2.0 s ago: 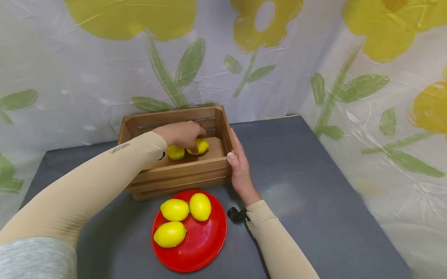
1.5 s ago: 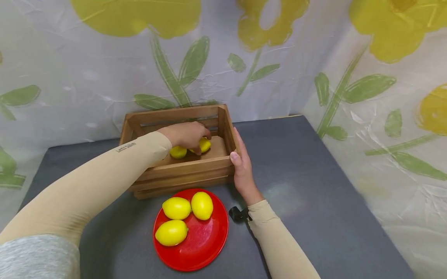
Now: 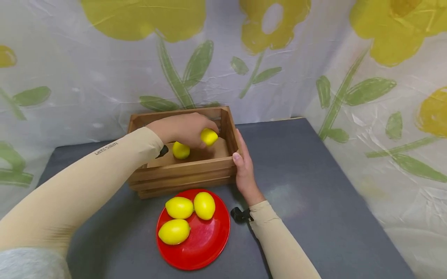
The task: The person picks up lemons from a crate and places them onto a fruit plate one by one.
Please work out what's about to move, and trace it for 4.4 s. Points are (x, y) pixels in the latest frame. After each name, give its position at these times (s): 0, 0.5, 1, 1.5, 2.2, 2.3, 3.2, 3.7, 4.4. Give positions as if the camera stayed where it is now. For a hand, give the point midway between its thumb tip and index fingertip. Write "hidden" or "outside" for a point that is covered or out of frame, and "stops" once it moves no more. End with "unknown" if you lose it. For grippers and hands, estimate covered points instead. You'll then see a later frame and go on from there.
yellow lemon: (208, 137) (200, 141) (201, 152) (203, 177) (208, 221) (208, 224) (212, 233) (213, 236) (212, 237)
left hand: (209, 140) (200, 144) (200, 157) (203, 182) (205, 225) (206, 228) (208, 237) stops

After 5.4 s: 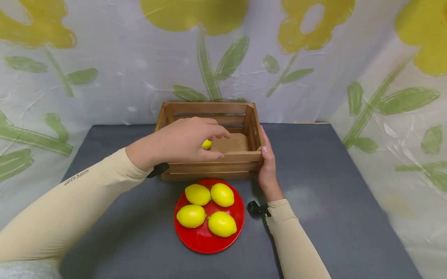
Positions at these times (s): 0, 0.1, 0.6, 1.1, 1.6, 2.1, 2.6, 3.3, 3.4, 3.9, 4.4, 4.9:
yellow lemon: (206, 143) (206, 143) (206, 143) (206, 143) (208, 139) (211, 140) (211, 141) (214, 135) (213, 133) (202, 135) (192, 161) (194, 204)
left hand: (221, 150) (218, 144) (210, 130) (208, 139) (207, 140) (207, 146) (205, 147) (208, 140) (209, 138) (205, 140) (205, 166) (203, 208)

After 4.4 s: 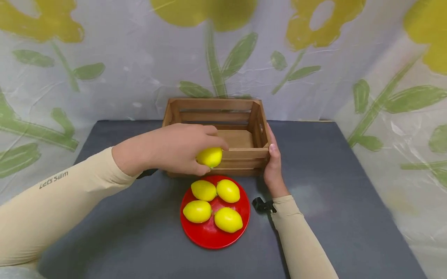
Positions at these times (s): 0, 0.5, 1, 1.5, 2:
yellow lemon: (210, 156) (208, 198) (210, 220) (210, 226) (213, 229)
left hand: (214, 162) (211, 204) (209, 225) (211, 231) (211, 235)

